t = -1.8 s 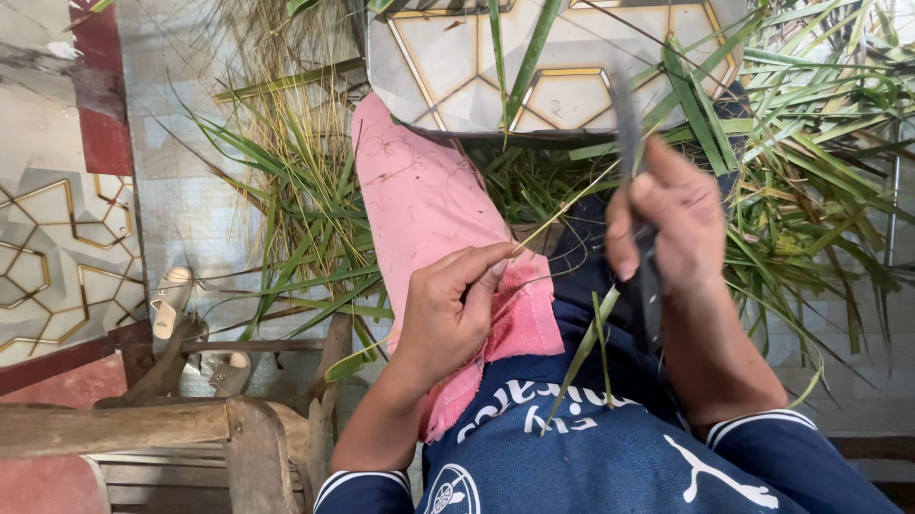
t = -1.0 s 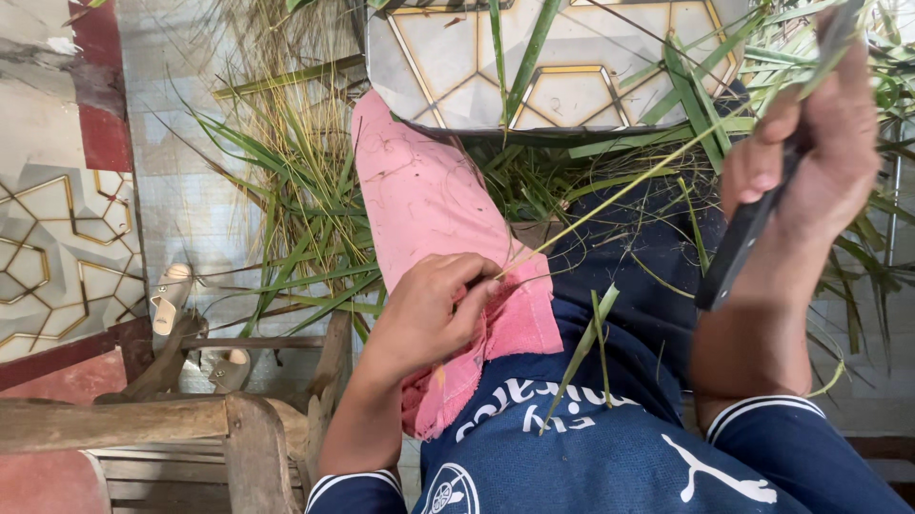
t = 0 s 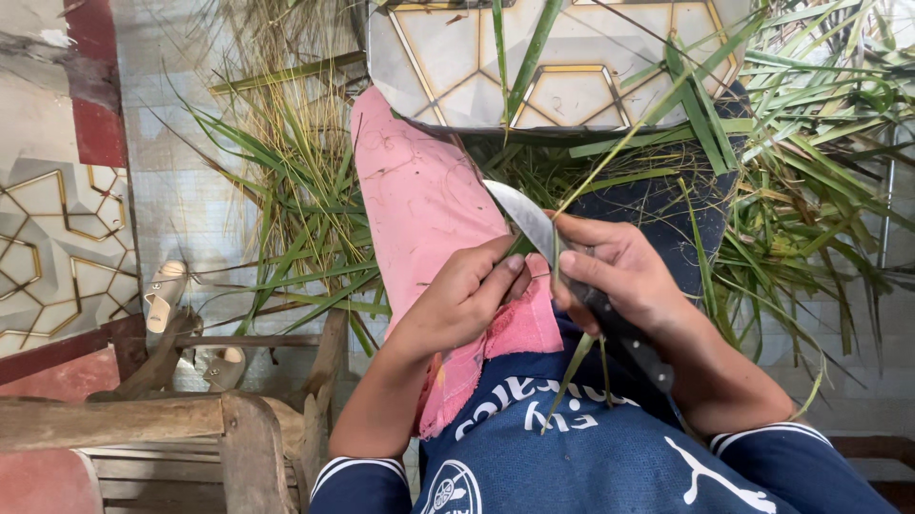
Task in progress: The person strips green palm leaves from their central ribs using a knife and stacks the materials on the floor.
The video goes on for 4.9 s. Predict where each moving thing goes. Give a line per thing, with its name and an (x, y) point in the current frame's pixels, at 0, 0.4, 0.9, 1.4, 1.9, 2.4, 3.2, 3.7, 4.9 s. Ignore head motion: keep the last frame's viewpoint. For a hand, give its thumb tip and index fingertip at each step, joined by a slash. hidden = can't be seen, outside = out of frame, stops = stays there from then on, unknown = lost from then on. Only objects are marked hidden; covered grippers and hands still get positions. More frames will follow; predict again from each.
black-handled knife: (575, 280) (590, 272) (617, 247) (657, 222) (636, 236) (748, 192) (612, 208) (626, 169) (597, 279)
palm leaflet with thin central rib: (560, 211) (570, 209) (564, 214) (548, 229) (537, 232) (489, 242) (331, 209) (522, 203) (574, 181)
left hand: (524, 256)/(544, 280) (521, 266)/(534, 301) (526, 265)/(537, 251) (477, 286)/(494, 288) (467, 291)/(484, 286) (398, 291)/(421, 286) (317, 225)/(313, 214) (570, 289)/(574, 261) (537, 252)/(542, 267)
right hand: (567, 259)/(542, 208) (588, 247)/(565, 195) (607, 218)/(592, 163) (645, 200)/(621, 147) (624, 212)/(591, 177) (749, 159)/(738, 91) (587, 188)/(582, 222) (611, 147)/(599, 143) (580, 253)/(553, 192)

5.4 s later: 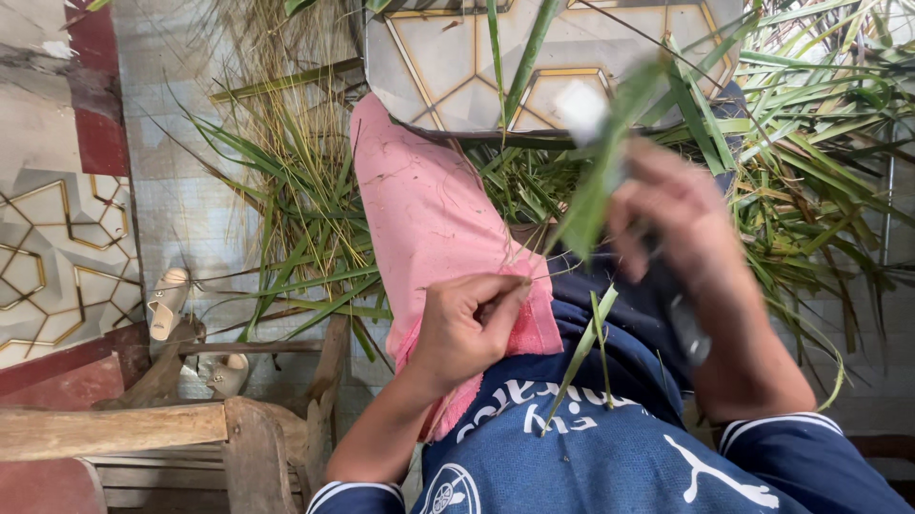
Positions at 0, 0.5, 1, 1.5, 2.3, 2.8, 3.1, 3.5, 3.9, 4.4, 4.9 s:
black-handled knife: (639, 228) (597, 283) (609, 288) (655, 257) (623, 221) (603, 271) (608, 268) (634, 238) (648, 218) (642, 220) (617, 231)
palm leaflet with thin central rib: (572, 221) (556, 240) (561, 244) (557, 234) (563, 219) (556, 223) (565, 229) (582, 234) (583, 238) (579, 241) (567, 243)
left hand: (525, 289)/(534, 288) (530, 297)/(544, 277) (526, 309)/(540, 312) (521, 305)/(519, 321) (543, 270)/(550, 260) (550, 263)/(550, 259) (553, 271)/(554, 265) (555, 291)/(558, 288) (547, 301)/(553, 297) (552, 286)/(568, 279) (547, 280)/(566, 258)
right hand: (618, 201)/(595, 145) (580, 257)/(560, 200) (589, 245)/(562, 196) (608, 229)/(590, 177) (616, 191)/(589, 139) (589, 253)/(548, 198) (595, 255)/(556, 203) (623, 233)/(598, 165) (639, 217)/(603, 151) (631, 220)/(617, 157) (612, 221)/(598, 163)

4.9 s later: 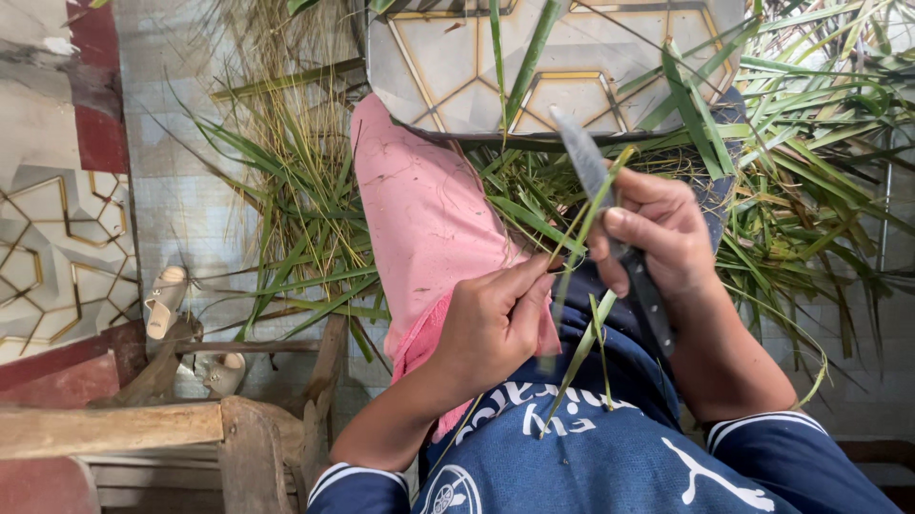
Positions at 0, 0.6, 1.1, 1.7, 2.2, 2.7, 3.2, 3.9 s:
black-handled knife: (615, 231) (690, 138) (654, 179) (629, 231) (652, 217) (602, 295) (736, 154) (764, 125)
palm leaflet with thin central rib: (565, 243) (541, 246) (551, 247) (552, 246) (551, 257) (552, 249) (517, 257) (199, 235)
left hand: (545, 280)/(564, 258) (528, 278)/(546, 264) (546, 274)/(555, 261) (535, 278)/(545, 273) (517, 300)/(532, 276) (525, 301)/(530, 285) (493, 307)/(502, 290) (224, 249)/(177, 218)
right hand: (610, 221)/(596, 163) (679, 117)/(671, 97) (642, 165)/(633, 99) (614, 210)/(591, 155) (634, 199)/(602, 153) (576, 277)/(540, 247) (721, 104)/(710, 66) (761, 100)/(753, 125)

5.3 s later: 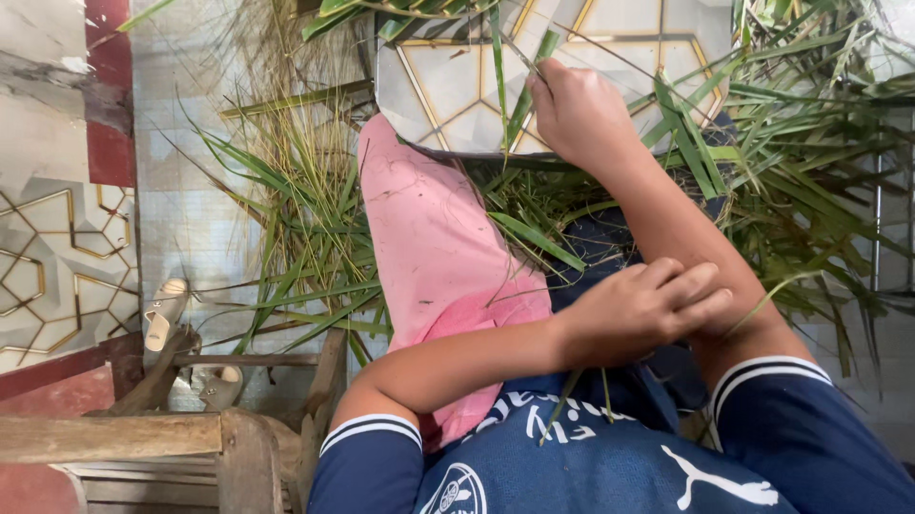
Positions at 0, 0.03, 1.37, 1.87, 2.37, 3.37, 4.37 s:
black-handled knife: (532, 66) (529, 64) (560, 142) (553, 169) (563, 169) (541, 145) (540, 118)
bunch of green palm leaves: hidden hidden outside outside outside (475, 107) (342, 1)
left hand: (685, 312)/(727, 303) (685, 313)/(722, 306) outside unknown
right hand: (532, 82)/(550, 100) (529, 80)/(549, 99) (561, 152)/(574, 163) (561, 183)/(550, 179) (566, 183)/(579, 200) (543, 49)/(527, 100) (520, 77)/(497, 71)

